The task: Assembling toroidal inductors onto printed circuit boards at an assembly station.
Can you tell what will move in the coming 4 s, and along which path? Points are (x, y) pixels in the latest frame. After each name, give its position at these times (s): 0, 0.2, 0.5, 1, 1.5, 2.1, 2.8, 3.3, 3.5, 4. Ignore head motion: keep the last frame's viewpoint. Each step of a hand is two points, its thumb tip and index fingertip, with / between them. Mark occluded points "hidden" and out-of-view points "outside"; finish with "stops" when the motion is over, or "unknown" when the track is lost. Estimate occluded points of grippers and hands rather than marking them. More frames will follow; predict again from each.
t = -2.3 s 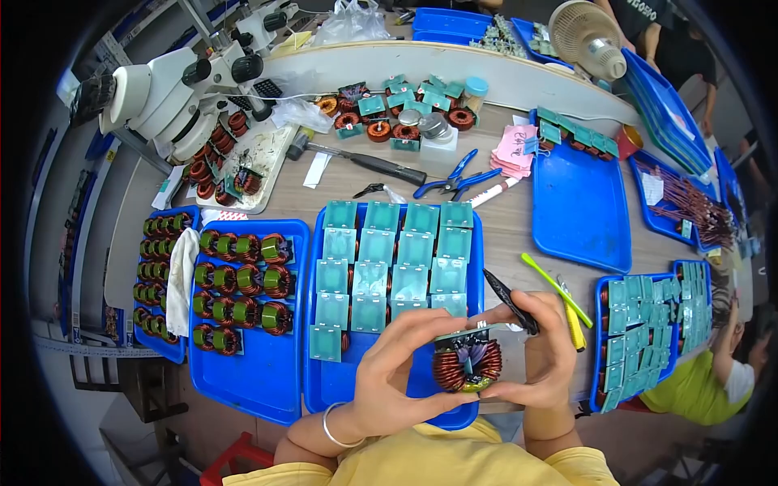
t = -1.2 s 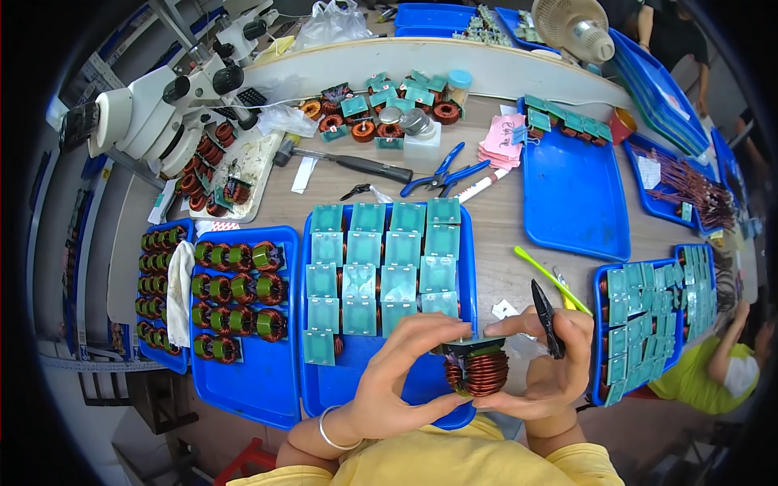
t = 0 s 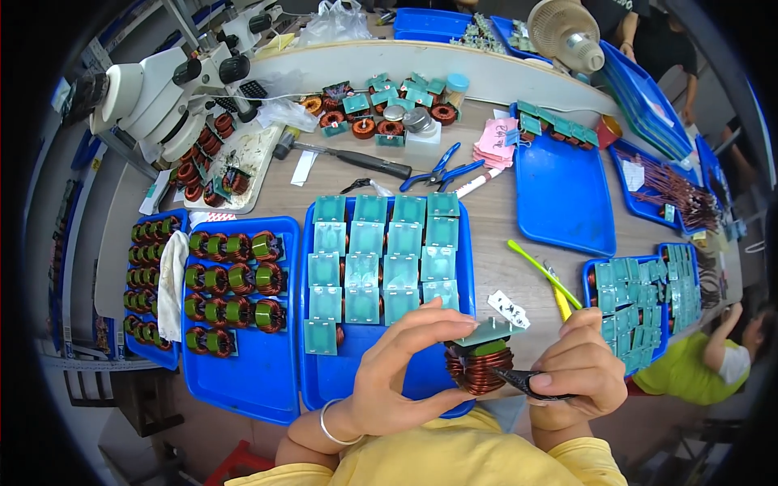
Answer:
copper toroidal inductor on green board: (480, 358) (472, 358) (471, 355) (471, 351) (470, 351) (469, 350) (464, 358) (463, 358) (461, 359) hidden
black tweezers: (528, 383) (521, 383) (511, 379) (508, 376) (510, 369) (508, 370) (510, 361) (509, 361) stops
right hand: (507, 392)/(526, 379) (502, 390)/(519, 377) (498, 382)/(513, 375) (499, 377)/(507, 368) (505, 369)/(509, 359) (501, 374)/(510, 363) (500, 371)/(511, 355) (499, 369)/(508, 353) (497, 375)/(503, 363) (489, 374)/(508, 364)

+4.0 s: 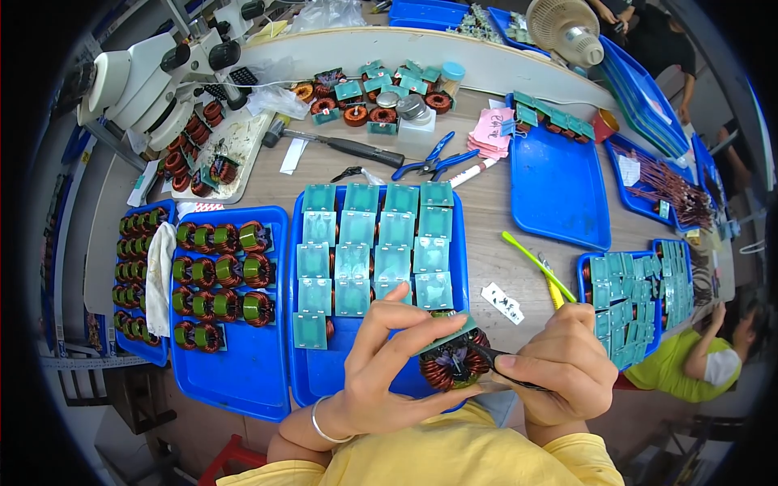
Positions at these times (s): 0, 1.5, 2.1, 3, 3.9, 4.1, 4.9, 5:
black tweezers: (503, 363) (497, 359) (540, 300) (550, 284) (546, 323) (524, 360) (501, 355) (502, 355)
right hand: (488, 372)/(507, 362) (497, 375)/(495, 349) (497, 373)/(538, 299) (492, 387)/(550, 270) (496, 373)/(545, 308) (503, 364)/(526, 347) (496, 363)/(499, 350) (497, 363)/(499, 349)

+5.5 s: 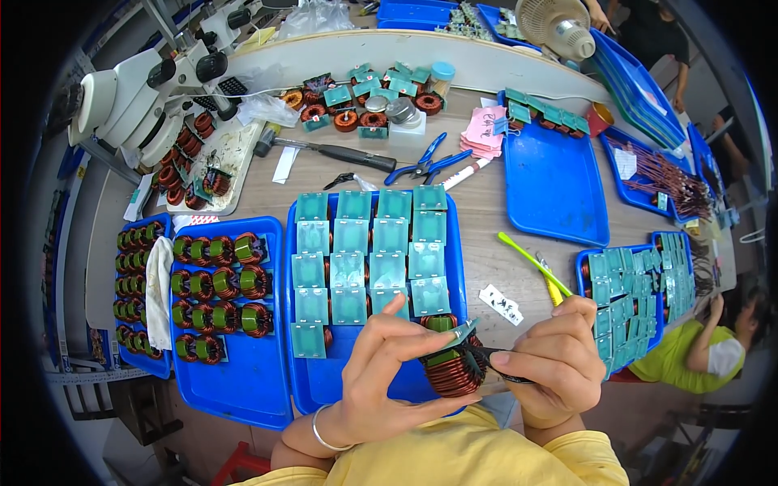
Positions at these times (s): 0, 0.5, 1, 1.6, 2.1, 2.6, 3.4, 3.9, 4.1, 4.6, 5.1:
copper toroidal inductor on green board: (453, 362) (453, 362) (462, 361) (479, 373) (486, 383) (463, 329) (462, 323) (465, 314) (457, 308) (461, 316) (455, 316)
black tweezers: (496, 362) (493, 362) (540, 297) (557, 326) (576, 348) (543, 310) (519, 310) stops
lime green toothbrush: (536, 265) (536, 265) (536, 265) (536, 265) (536, 265) (536, 265) (551, 274) (485, 364) (480, 362) (463, 407) (463, 414)
left hand: (469, 395)/(450, 336) (470, 394)/(450, 334) (464, 401)/(448, 325) (464, 404)/(457, 345) (468, 414)/(461, 354) (462, 356)/(443, 318) (465, 346)/(444, 317) (457, 338)/(446, 321) (452, 335)/(439, 318) (458, 339)/(443, 318) (454, 339)/(433, 318)
right hand: (497, 367)/(496, 355) (496, 367)/(493, 357) (485, 388)/(536, 294) (482, 394)/(557, 311) (484, 403)/(587, 332) (533, 321)/(547, 297) (549, 295)/(555, 280) (505, 392)/(499, 374) (500, 394)/(492, 378) (498, 405)/(485, 390) (497, 417)/(482, 407)

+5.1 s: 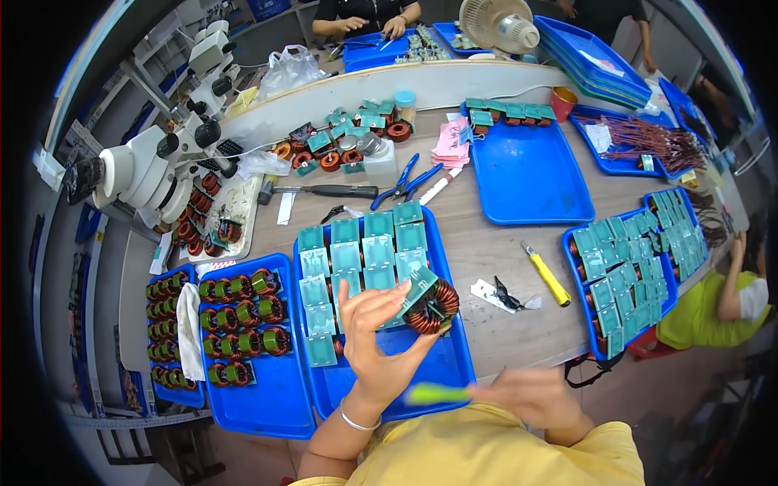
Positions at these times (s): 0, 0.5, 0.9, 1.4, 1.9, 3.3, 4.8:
copper toroidal inductor on green board: (429, 303) (439, 305) (436, 306) (432, 305) (430, 307) (431, 309) (413, 306)
lime green toothbrush: (456, 394) (492, 333) (493, 317) (491, 328) (483, 319) (498, 338) (502, 342)
left hand: (437, 327)/(403, 304) (441, 330)/(415, 309) (442, 330)/(416, 309) (439, 328)/(405, 306) (443, 331)/(406, 306) (441, 337)/(409, 307) (431, 330)/(397, 286)
right hand: (496, 398)/(470, 384) (538, 320)/(525, 301) (535, 322)/(521, 303) (530, 332)/(513, 318) (530, 332)/(511, 315) (533, 351)/(513, 331) (526, 351)/(514, 332)

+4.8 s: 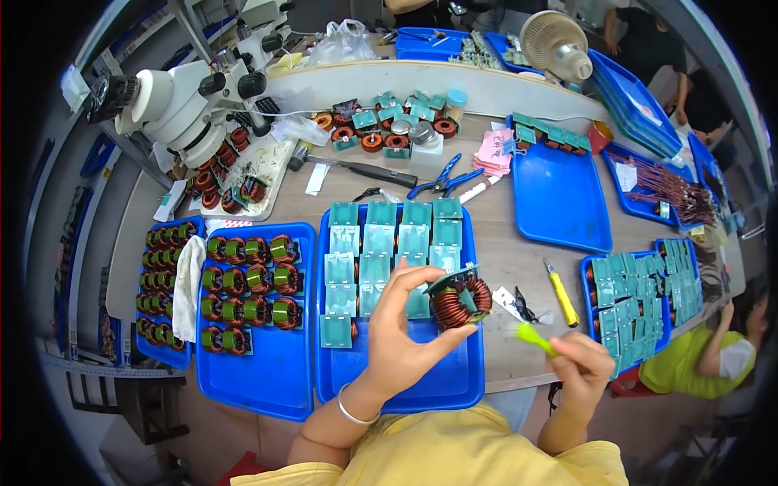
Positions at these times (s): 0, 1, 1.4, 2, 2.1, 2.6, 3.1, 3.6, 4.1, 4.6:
copper toroidal inductor on green board: (459, 299) (429, 274) (405, 294) (247, 368) (253, 375) (277, 373) (266, 352) (259, 345) stops
lime green toothbrush: (543, 344) (476, 337) (566, 267) (550, 280) stops
copper toroidal inductor on green board: (338, 332) (338, 332) (338, 332) (338, 332) (338, 332) (338, 332) (338, 332) (339, 328) (341, 324) (453, 295)
left hand: (467, 326)/(446, 278) (395, 266)/(434, 258) (385, 310)/(384, 269) (245, 364)/(242, 356) (250, 369)/(249, 362) (283, 370)/(258, 354) (274, 369)/(257, 339) (349, 340)/(332, 307) (348, 323)/(337, 301) (461, 330)/(444, 264)
right hand: (547, 359)/(544, 339) (517, 349)/(501, 334) (572, 285)/(574, 276) (569, 273)/(571, 253) (564, 289)/(567, 270) (566, 320)/(567, 308) (560, 329)/(558, 319) (541, 330)/(540, 319) (518, 324)/(527, 304) (524, 319)/(529, 302)

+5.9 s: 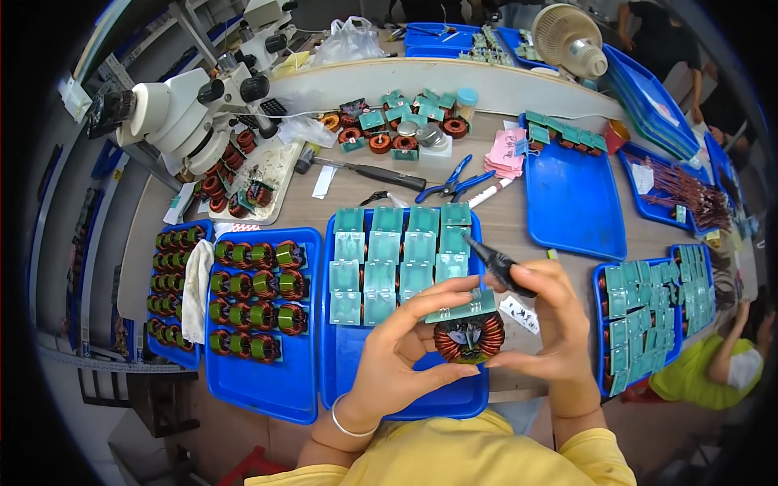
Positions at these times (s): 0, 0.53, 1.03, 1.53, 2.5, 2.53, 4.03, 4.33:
black tweezers: (500, 266) (525, 270) (541, 294) (524, 310) (519, 287) (518, 287) (533, 294) (524, 278)
copper toroidal inductor on green board: (467, 329) (471, 327) (486, 342) (488, 344) (473, 346) (473, 343) (484, 330) (476, 325)
left hand: (475, 373)/(469, 295) (478, 373)/(468, 300) (479, 387)/(480, 308) (479, 389)/(483, 305) (487, 384)/(470, 315) (486, 383)/(471, 313) (482, 375)/(484, 300) (481, 361)/(477, 302)
right hand: (485, 360)/(511, 273) (492, 362)/(520, 283) (505, 378)/(552, 298) (486, 386)/(535, 309) (479, 385)/(530, 290) (479, 384)/(530, 289) (473, 369)/(531, 301) (469, 366)/(524, 288)

